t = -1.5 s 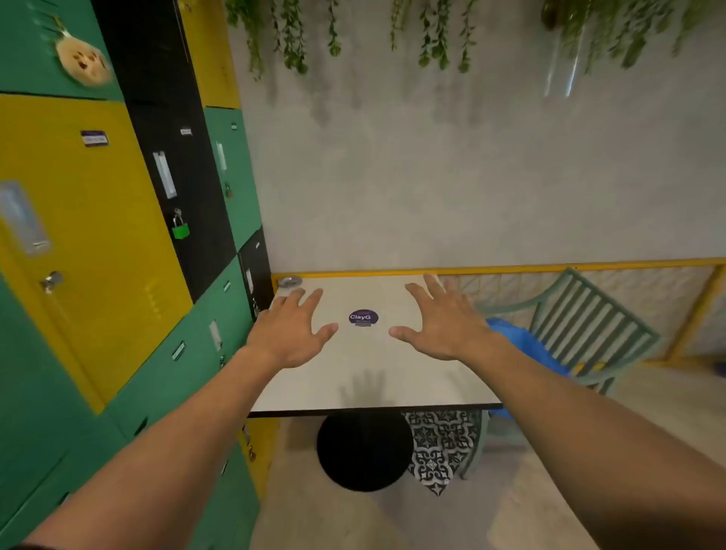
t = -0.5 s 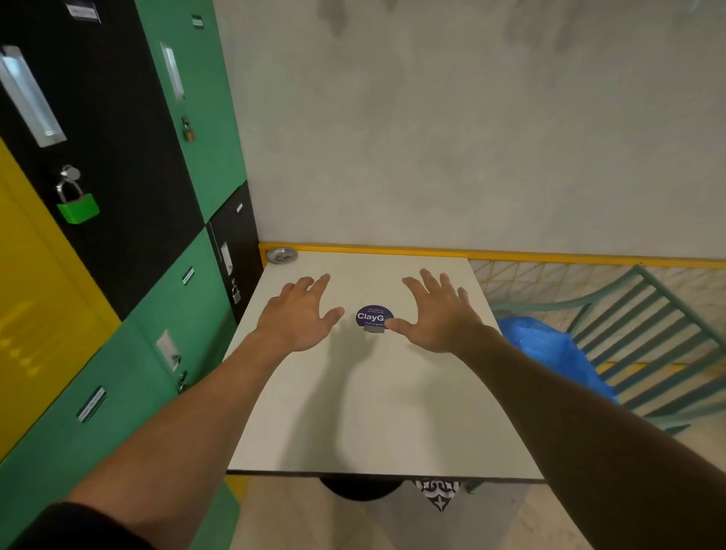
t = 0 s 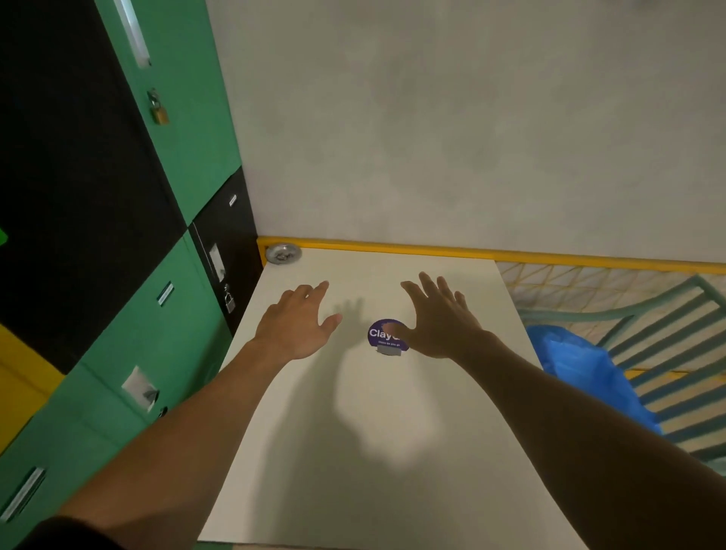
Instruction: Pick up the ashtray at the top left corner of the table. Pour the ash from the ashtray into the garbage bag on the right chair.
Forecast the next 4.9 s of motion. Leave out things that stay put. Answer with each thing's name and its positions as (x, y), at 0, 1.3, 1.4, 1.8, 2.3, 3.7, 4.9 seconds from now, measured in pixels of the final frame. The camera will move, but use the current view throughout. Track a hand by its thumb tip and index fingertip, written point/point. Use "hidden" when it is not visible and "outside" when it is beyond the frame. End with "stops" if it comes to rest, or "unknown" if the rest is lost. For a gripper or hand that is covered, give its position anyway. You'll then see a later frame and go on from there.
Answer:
round metal ashtray: (282, 253) (282, 253) (282, 253) (283, 255) (287, 255) (345, 240) (489, 273)
left hand: (338, 310)/(323, 276) (281, 262)/(273, 260) (276, 263)/(270, 263) (273, 260)/(262, 257) (279, 264)/(276, 253) (330, 240)/(332, 228) (472, 269)/(477, 256)
right hand: (385, 322)/(404, 278) (326, 280)/(336, 259) (324, 282)/(335, 261) (319, 290)/(328, 264) (316, 288)/(324, 261) (362, 241)/(361, 239) (512, 279)/(510, 278)

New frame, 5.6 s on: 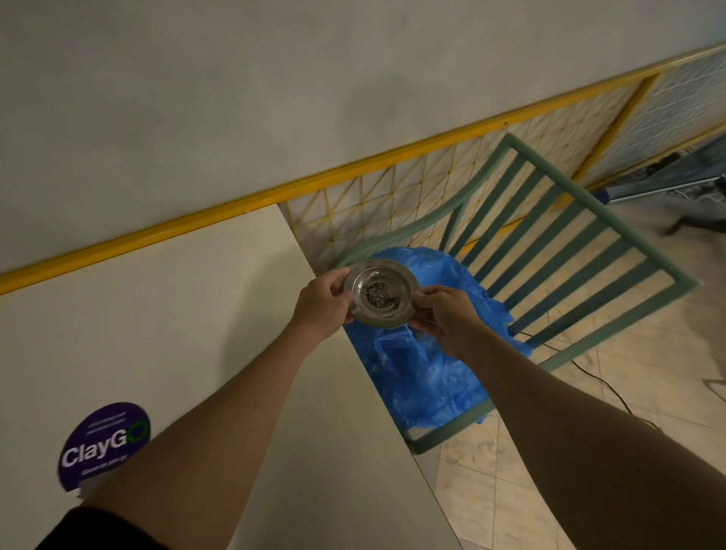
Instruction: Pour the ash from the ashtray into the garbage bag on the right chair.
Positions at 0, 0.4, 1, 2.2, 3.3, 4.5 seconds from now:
round metal ashtray: (381, 293) (415, 306) (444, 302) (449, 294) (446, 292) (442, 285)
left hand: (352, 290)/(350, 271) (366, 309)/(370, 313) (380, 327)/(371, 335) stops
right hand: (417, 299)/(411, 300) (445, 313)/(441, 314) (471, 309)/(467, 308) (470, 299)/(463, 298) (464, 298)/(458, 298) (460, 291)/(458, 297)

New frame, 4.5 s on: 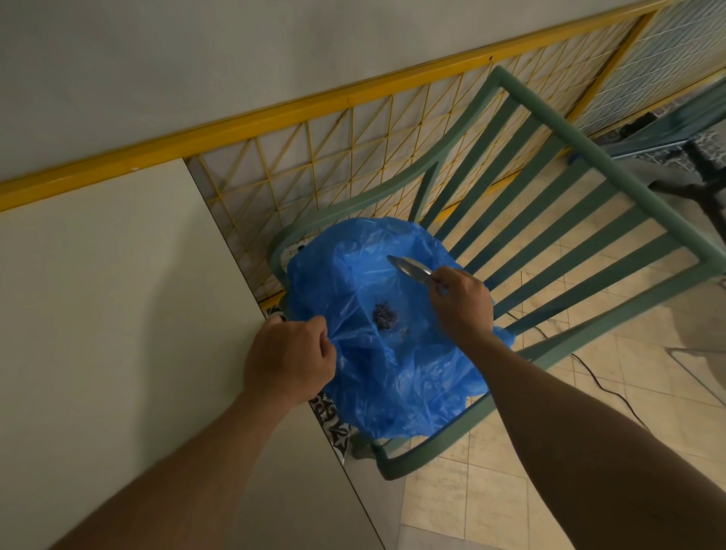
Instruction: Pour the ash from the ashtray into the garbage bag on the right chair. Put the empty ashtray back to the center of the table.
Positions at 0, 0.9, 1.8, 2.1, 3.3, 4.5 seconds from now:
round metal ashtray: (414, 271) (426, 260) (419, 271) (419, 276) (445, 267) outside
left hand: (325, 334)/(319, 342) (326, 333)/(319, 343) (327, 334)/(320, 344) (326, 335)/(320, 345) (322, 319)/(325, 316) outside
right hand: (436, 278)/(434, 286) (444, 280)/(441, 288) (441, 280)/(436, 281) (442, 281)/(436, 286) (471, 289)/(472, 288) outside

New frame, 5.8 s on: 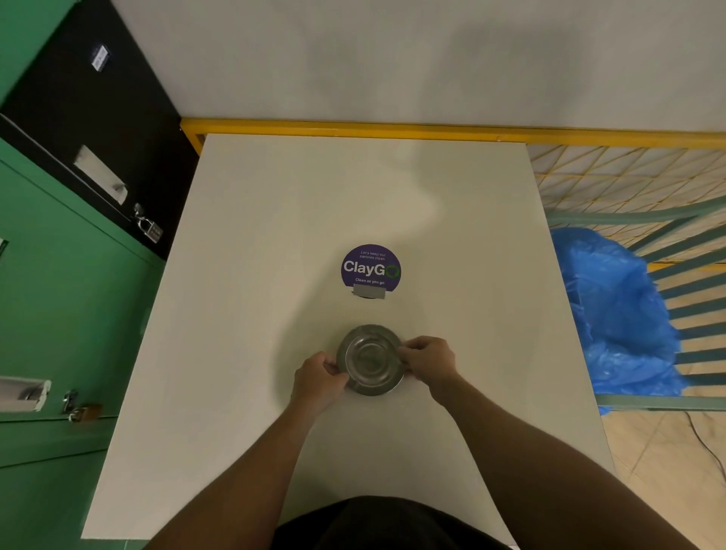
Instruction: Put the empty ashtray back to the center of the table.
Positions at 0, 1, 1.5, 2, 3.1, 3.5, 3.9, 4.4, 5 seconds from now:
round metal ashtray: (372, 359) (374, 360) (377, 363) (375, 362) (373, 363) (372, 350) (372, 312) (371, 271) (371, 267)
left hand: (346, 377)/(342, 371) (345, 361)/(342, 356) (341, 358)/(336, 359) (338, 356)/(341, 352) (340, 365)/(338, 358) (339, 353)/(339, 348) (341, 313)/(341, 307) (344, 272)/(343, 268) (340, 262)/(342, 257)
right hand: (400, 353)/(400, 352) (411, 354)/(407, 349) (411, 346)/(413, 344) (410, 362)/(404, 358) (409, 365)/(407, 363) (404, 352)/(401, 349) (401, 315)/(399, 314) (402, 275)/(398, 272) (402, 258)/(402, 260)

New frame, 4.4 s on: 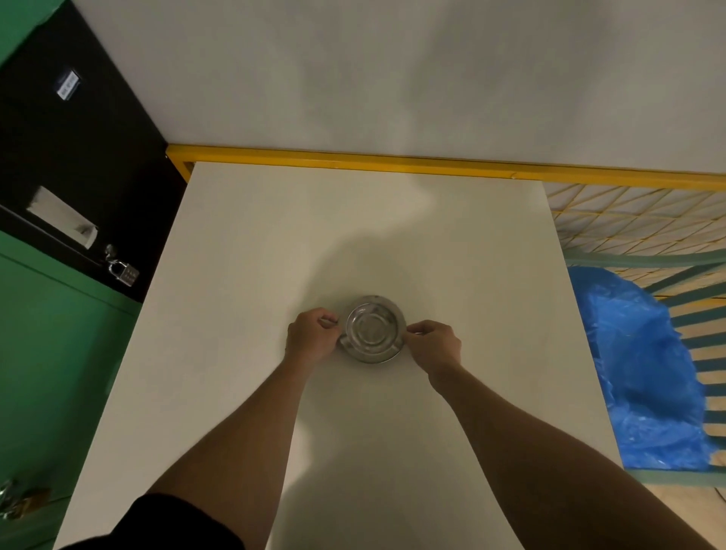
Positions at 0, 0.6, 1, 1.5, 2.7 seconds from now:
left hand: (341, 329)/(340, 323) (337, 318)/(339, 312) (345, 322)/(342, 312) (346, 321)/(341, 312) (327, 347)/(331, 314)
right hand: (407, 336)/(402, 332) (407, 316)/(407, 317) (408, 324)/(403, 319) (407, 324)/(403, 320) (411, 365)/(412, 318)

